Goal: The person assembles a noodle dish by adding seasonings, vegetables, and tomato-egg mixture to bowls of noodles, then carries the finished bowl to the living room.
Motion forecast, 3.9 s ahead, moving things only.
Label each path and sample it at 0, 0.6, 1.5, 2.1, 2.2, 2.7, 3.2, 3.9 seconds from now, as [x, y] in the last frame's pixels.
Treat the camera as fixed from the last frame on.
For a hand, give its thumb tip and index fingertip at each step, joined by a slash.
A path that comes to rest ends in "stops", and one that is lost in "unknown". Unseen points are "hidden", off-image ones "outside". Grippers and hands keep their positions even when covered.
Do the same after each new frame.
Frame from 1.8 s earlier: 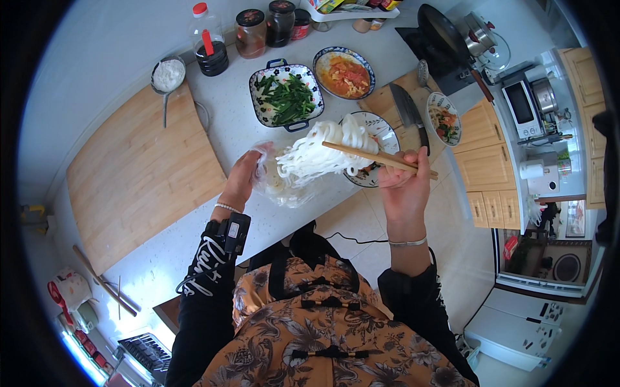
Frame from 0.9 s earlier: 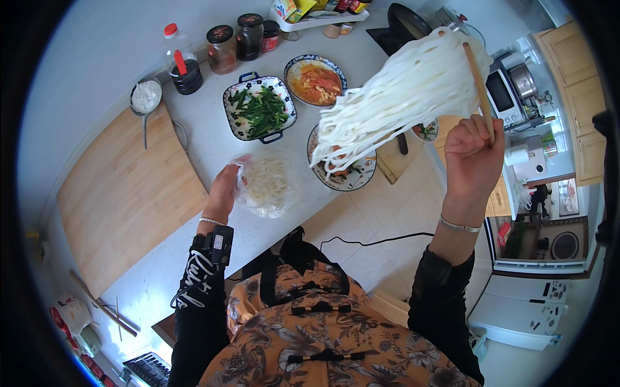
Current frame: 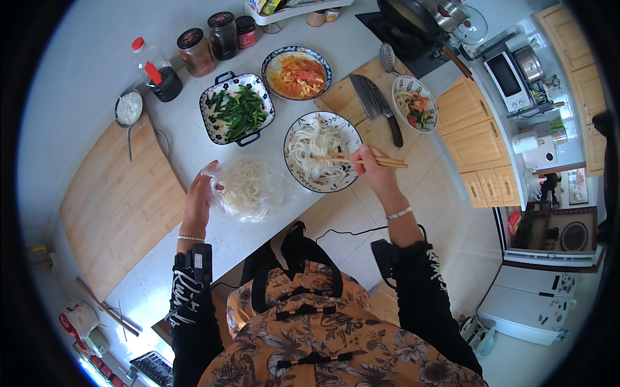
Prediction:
wooden chopsticks: [360, 161] [359, 156] [371, 160] [425, 179] [432, 217] [449, 314] [451, 340] [454, 309]
bunch of white noodles: [316, 150] [320, 151] [318, 150] [350, 169] [369, 188] [416, 258] hidden hidden
large leaf-patterned bowl: [324, 152] [324, 152] [324, 151] [362, 170] [382, 188] [425, 267] [443, 303] [429, 276]
left hand: [208, 173]/[217, 165] [219, 186]/[222, 177] [324, 190]/[326, 177] [345, 210]/[349, 195] [355, 225]/[362, 209] [385, 281]/[394, 271] [413, 313]/[416, 307] [401, 296]/[410, 284]
right hand: [365, 144]/[357, 158] [363, 143]/[359, 158] [362, 147]/[359, 162] [421, 169]/[412, 182] [425, 202]/[414, 214] [451, 303]/[436, 304] [453, 335]/[439, 337] [458, 298]/[444, 303]

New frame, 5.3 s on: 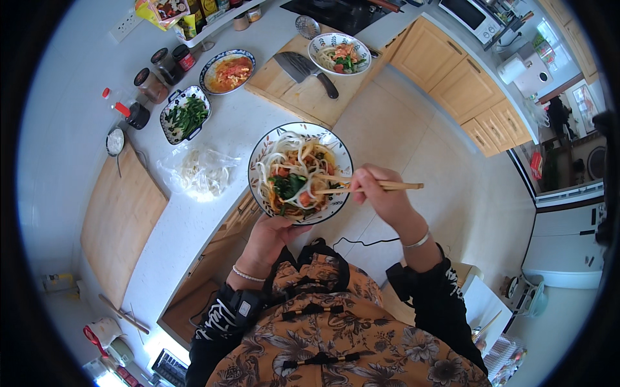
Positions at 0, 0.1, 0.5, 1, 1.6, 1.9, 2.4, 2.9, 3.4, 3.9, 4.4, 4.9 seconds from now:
wooden chopsticks: [368, 185] [379, 173] [380, 168] [304, 139] [298, 123] stops
large leaf-patterned bowl: [300, 173] [301, 175] [289, 168] [251, 141] [257, 135] [245, 125] stops
glass jar of dark seasoning: [168, 68] [168, 68] [168, 68] [168, 68] [168, 68] [168, 68] [168, 68] [171, 71] [163, 61] [225, 113] [270, 146] [283, 161]
black jar lid: [159, 55] [159, 55] [159, 55] [159, 55] [159, 55] [159, 55] [159, 55] [164, 58] [160, 47] [190, 75] [250, 112] [200, 121]
left hand: [290, 218]/[300, 201] [290, 218]/[299, 202] [281, 212]/[290, 195] [250, 177]/[260, 160] [255, 167]/[264, 161] [221, 136]/[228, 138] [179, 71]/[174, 60] [172, 63]/[168, 51] [164, 58]/[163, 40] [195, 104]/[215, 55] [264, 133]/[263, 95] [216, 123]/[205, 106]
right hand: [361, 167]/[357, 188] [372, 158]/[367, 179] [379, 148]/[366, 172] [303, 136]/[295, 147] [290, 146]/[285, 148] [288, 150]/[284, 157] [232, 120]/[226, 130] [186, 77]/[185, 82] [190, 74]/[187, 87] [256, 100]/[223, 111] [296, 139]/[267, 141] [311, 149]/[289, 150]

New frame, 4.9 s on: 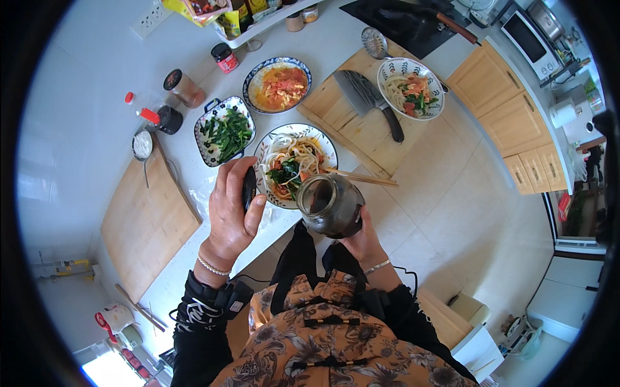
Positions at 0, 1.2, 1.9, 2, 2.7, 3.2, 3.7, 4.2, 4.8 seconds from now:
glass jar of dark seasoning: [332, 206] [349, 203] [350, 203] [350, 203] [338, 204] [330, 223] [243, 141] [205, 69] [211, 74]
black jar lid: [249, 188] [256, 178] [255, 177] [255, 177] [312, 178] [316, 223] [226, 124] [198, 52] [205, 60]
left hand: [270, 194]/[253, 161] [274, 185]/[261, 156] [271, 184]/[259, 156] [272, 184]/[259, 156] [329, 204]/[327, 157] [322, 254]/[344, 217] [248, 144]/[246, 97] [209, 59]/[206, 41] [213, 62]/[208, 49]
right hand: [367, 203]/[341, 194] [373, 204]/[362, 198] unknown

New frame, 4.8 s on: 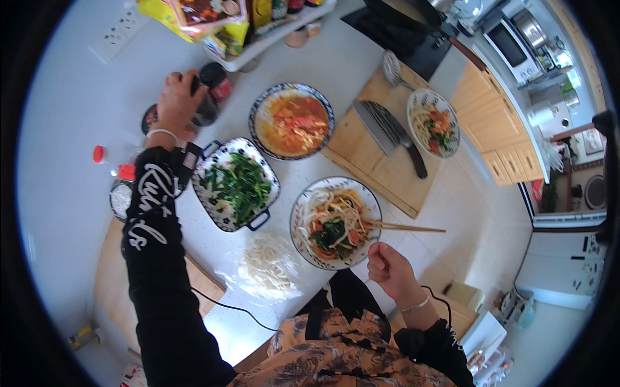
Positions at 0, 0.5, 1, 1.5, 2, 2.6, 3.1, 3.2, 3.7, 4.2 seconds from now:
wooden chopsticks: [403, 227] [403, 224] [412, 238] [406, 241] [482, 287] [501, 332] [487, 355] [483, 353] [473, 354] [472, 359]
large leaf-patterned bowl: [335, 223] [335, 223] [330, 213] [350, 218] [428, 244] [467, 288] [480, 312] [481, 318] [480, 328] [478, 332]
left hand: [202, 90]/[194, 71] [252, 164]/[251, 142] [345, 257]/[345, 242] [356, 260]/[356, 241] [412, 282]/[417, 265] [455, 307]/[459, 294] [475, 318]/[474, 315] [477, 322]/[476, 320] [479, 324]/[475, 326] [473, 330]/[470, 334]
right hand: [385, 244]/[374, 251] [408, 220]/[400, 218] [415, 209]/[410, 225] [405, 219]/[397, 232] [476, 268]/[464, 276] [501, 317]/[492, 317] [487, 348]/[480, 346] [483, 349]/[478, 344] unknown

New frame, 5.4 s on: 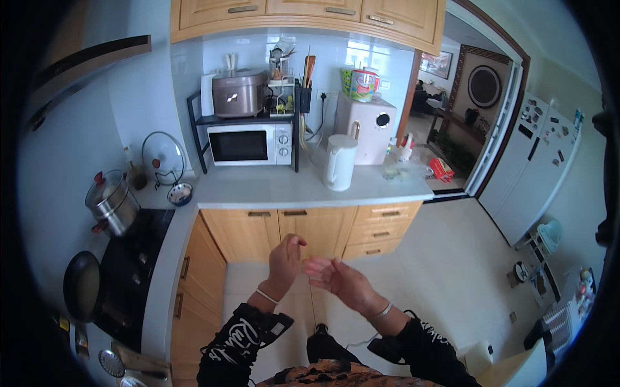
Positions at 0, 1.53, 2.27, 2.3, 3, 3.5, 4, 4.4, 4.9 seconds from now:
pink chopsticks: hidden [322, 65] [200, 273] [198, 276] [241, 197] [200, 172] [190, 169] [190, 161] [197, 172]
glass steamer lid with red knob: [106, 188] [106, 188] [106, 188] [106, 188] [106, 188] [106, 188] [106, 190] [114, 165] [169, 220]
left hand: [296, 241]/[303, 244] [314, 90]/[306, 76] [233, 287]/[230, 284] [231, 295]/[229, 294] [204, 242]/[204, 241] [112, 191]/[106, 189] [104, 183]/[99, 181] [110, 156]/[107, 154] [169, 215]/[166, 212]
right hand: [339, 254]/[312, 255] [336, 43]/[333, 43] [207, 293]/[208, 301] [205, 300]/[207, 308] [232, 203]/[225, 209] [196, 179]/[190, 182] [185, 175]/[181, 178] [185, 166]/[180, 170] [192, 175]/[189, 180]

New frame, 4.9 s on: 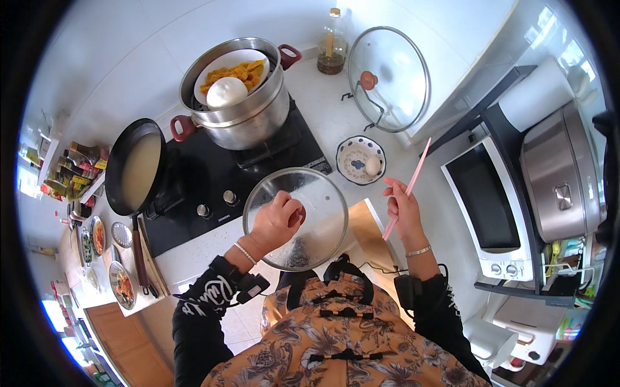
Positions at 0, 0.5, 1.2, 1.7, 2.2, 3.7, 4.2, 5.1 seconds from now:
pink chopsticks: [408, 190] [380, 194] [358, 199] [362, 196] [361, 200] [381, 200] [378, 207] [381, 206]
glass steamer lid with red knob: [294, 219] [282, 208] [278, 201] stops
white steamed bun: [227, 93] [227, 93] [228, 91] [228, 96] [226, 95] [356, 162] stops
white bowl of pumpkin pieces: [232, 77] [232, 77] [232, 77] [232, 77] [232, 77] [232, 77] [239, 83] [225, 57]
left hand: [300, 217]/[299, 210] [289, 211]/[289, 206] [238, 95]/[225, 73] [236, 96]/[232, 79] [234, 96]/[225, 78] [206, 71]/[205, 59] [209, 88]/[203, 94] [187, 56]/[191, 54]
right hand: [396, 185]/[386, 180] [369, 191]/[361, 190] [348, 197]/[340, 198] [351, 197]/[341, 197] [352, 200]/[343, 201] [371, 197]/[361, 198] [369, 203]/[358, 204] [371, 203]/[359, 197]

